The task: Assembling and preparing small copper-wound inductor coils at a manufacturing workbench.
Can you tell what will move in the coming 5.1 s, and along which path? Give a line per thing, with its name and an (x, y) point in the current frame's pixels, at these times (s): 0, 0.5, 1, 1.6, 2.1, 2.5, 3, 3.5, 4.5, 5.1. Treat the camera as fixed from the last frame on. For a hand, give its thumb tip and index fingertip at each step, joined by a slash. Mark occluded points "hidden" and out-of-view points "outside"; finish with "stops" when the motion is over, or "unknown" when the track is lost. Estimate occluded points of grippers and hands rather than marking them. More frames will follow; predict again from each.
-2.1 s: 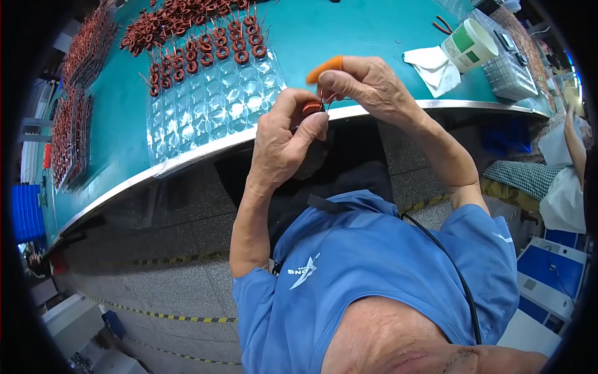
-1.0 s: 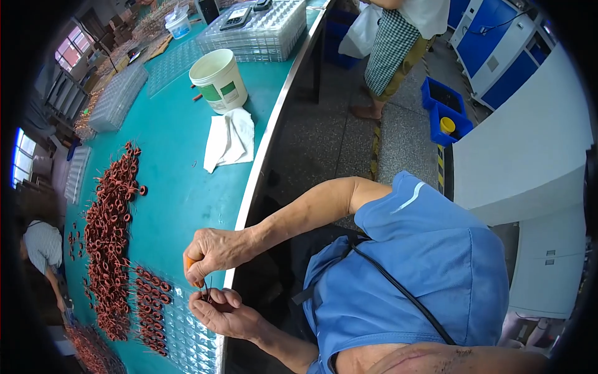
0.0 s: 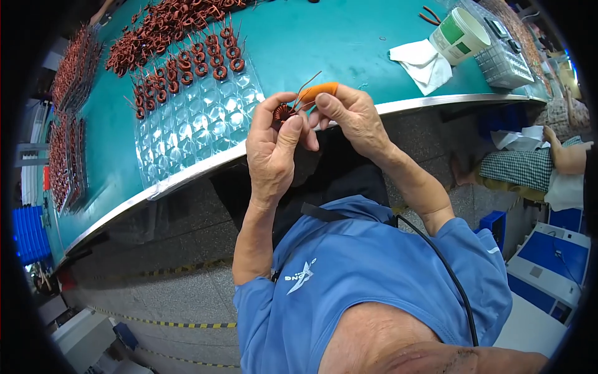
copper-wound ring coil: (283, 113) (290, 114) (294, 120) (296, 127) (286, 127) (307, 130) (301, 120) (302, 128) (222, 102) (206, 83)
left hand: (298, 114)/(295, 95) (306, 116)/(300, 99) (305, 123)/(308, 108) (303, 128)/(308, 118) (297, 126)/(291, 112) (321, 145)/(309, 121) (301, 120)/(305, 110) (304, 126)/(306, 117) (217, 119)/(193, 105) (198, 137)/(187, 129)
right hand: (321, 98)/(305, 98) (317, 93)/(312, 98) (327, 101)/(316, 85) (321, 95)/(316, 103) (333, 104)/(327, 104) (324, 113)/(324, 122) (324, 104)/(323, 112) (330, 103)/(319, 94) (210, 82)/(218, 63) (213, 51)/(218, 32)

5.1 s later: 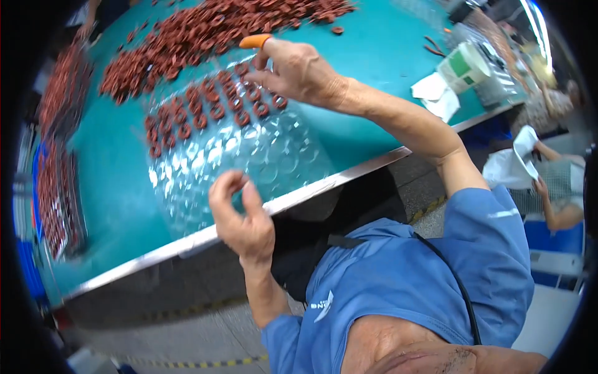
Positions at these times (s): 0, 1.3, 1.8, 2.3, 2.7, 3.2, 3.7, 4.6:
copper-wound ring coil: hidden (387, 165) (384, 168) (351, 182) (359, 190) (358, 173) (340, 176) (333, 171)
left hand: (248, 182)/(236, 173) (378, 160)/(385, 152) (375, 172)/(382, 169) (362, 182)/(358, 170) (370, 195)/(364, 167) (361, 172)/(356, 152) (354, 173)/(351, 170) (353, 180)/(345, 162)
right hand: (253, 80)/(260, 58) (388, 157)/(386, 113) (397, 165)/(376, 130) (378, 168)/(364, 161) (376, 165)/(365, 154) (391, 169)/(400, 162) (378, 140)/(363, 144) (379, 129)/(359, 144)

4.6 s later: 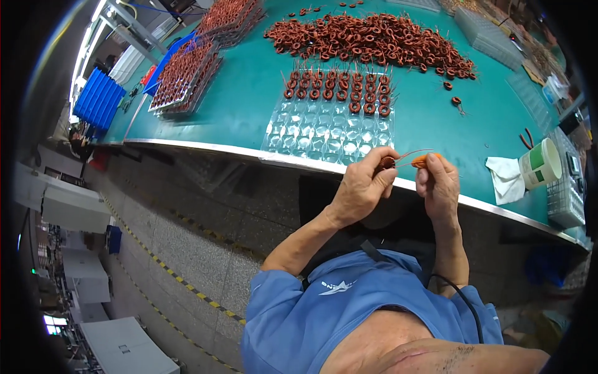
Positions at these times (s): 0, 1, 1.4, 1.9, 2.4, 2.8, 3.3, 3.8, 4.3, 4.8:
copper-wound ring coil: (387, 164) (383, 170) (403, 172) (410, 170) (391, 169) (381, 166) (377, 161) (380, 109) (386, 125) (384, 125)
left hand: (395, 172)/(397, 160) (391, 176)/(397, 165) (406, 180)/(414, 161) (412, 176)/(411, 162) (395, 168)/(400, 163) (387, 164)/(384, 158) (382, 164)/(375, 144) (327, 142)/(327, 137) (329, 149)/(330, 142) (317, 150)/(322, 144)
right hand: (432, 155)/(415, 160) (431, 155)/(416, 157) (421, 162)/(412, 171) (425, 164)/(422, 172) (409, 156)/(403, 154) (399, 157)/(402, 146) (394, 153)/(393, 149) (390, 104)/(390, 102) (388, 118)/(389, 108) (448, 102)/(450, 96)

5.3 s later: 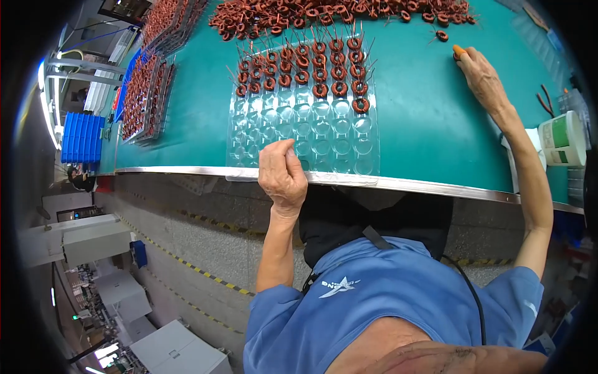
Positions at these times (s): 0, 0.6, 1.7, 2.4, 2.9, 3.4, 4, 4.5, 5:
copper-wound ring coil: (458, 57) (348, 174) (377, 183) (386, 170) (351, 156) (390, 161) (404, 175) (401, 181) (424, 181)
left hand: (288, 148)/(290, 140) (346, 145)/(368, 140) (366, 158)/(385, 145) (357, 143)/(365, 142) (360, 152)/(356, 127) (390, 156)/(389, 134) (382, 152)/(390, 146) (384, 166)/(389, 145) (405, 166)/(414, 154)
right hand: (462, 62)/(460, 52) (371, 172)/(360, 143) (397, 152)/(392, 139) (394, 137)/(384, 145) (410, 140)/(399, 129) (419, 141)/(405, 141) (434, 160)/(419, 134) (432, 156)/(413, 153) (450, 144)/(433, 138)

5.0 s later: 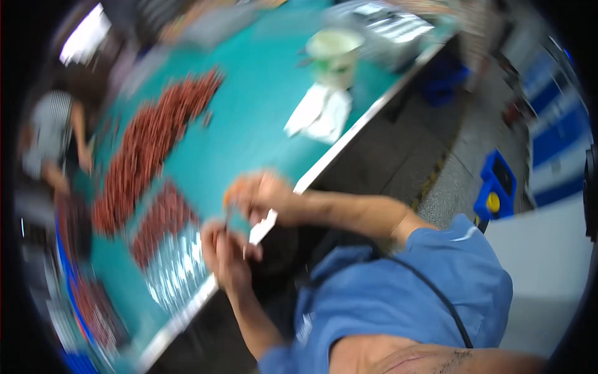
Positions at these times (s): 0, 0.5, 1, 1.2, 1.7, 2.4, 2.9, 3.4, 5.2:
copper-wound ring coil: (224, 236) (228, 240) (229, 244) (226, 245) (218, 249) (226, 232) (225, 252) (183, 239) hidden
left hand: (219, 237)/(222, 224) (244, 235)/(227, 223) (239, 248)/(235, 236) (241, 243)/(232, 234) (224, 246)/(213, 226) (227, 236)/(238, 225) (234, 241)/(230, 227) (198, 287)/(185, 281) (156, 337)/(134, 313)
right hand: (233, 195)/(227, 202) (231, 213)/(237, 222) (235, 228)/(242, 229) (236, 225)/(243, 226) (220, 224)/(223, 221) (217, 200)/(222, 218) (222, 235)/(218, 227) (177, 228)/(177, 222) (199, 132)/(194, 126)

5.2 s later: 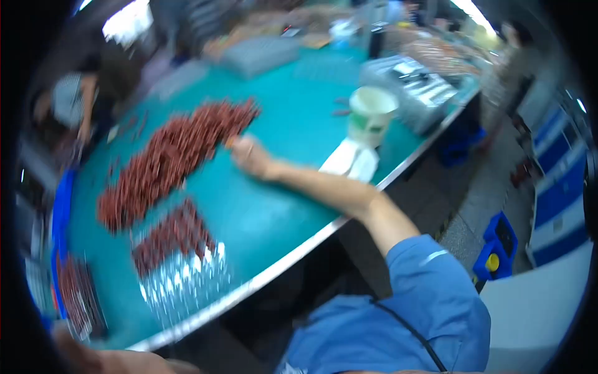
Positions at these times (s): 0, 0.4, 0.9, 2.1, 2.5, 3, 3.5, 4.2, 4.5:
copper-wound ring coil: hidden (220, 241) (215, 272) (205, 278) (233, 256) (236, 257) (245, 261) (255, 272) (254, 272)
left hand: (152, 352)/(130, 321) (224, 256)/(213, 235) (228, 278)/(226, 265) (211, 282)/(206, 268) (230, 272)/(224, 258) (234, 276)/(224, 260) (244, 286)/(233, 271) (245, 289)/(250, 277) (243, 285)/(249, 276)
right hand: (225, 155)/(220, 147) (224, 235)/(217, 216) (236, 275)/(222, 247) (221, 245)/(221, 250) (240, 230)/(236, 238) (251, 236)/(243, 234) (245, 241)/(243, 255) (249, 257)/(256, 260) (252, 258)/(249, 256)

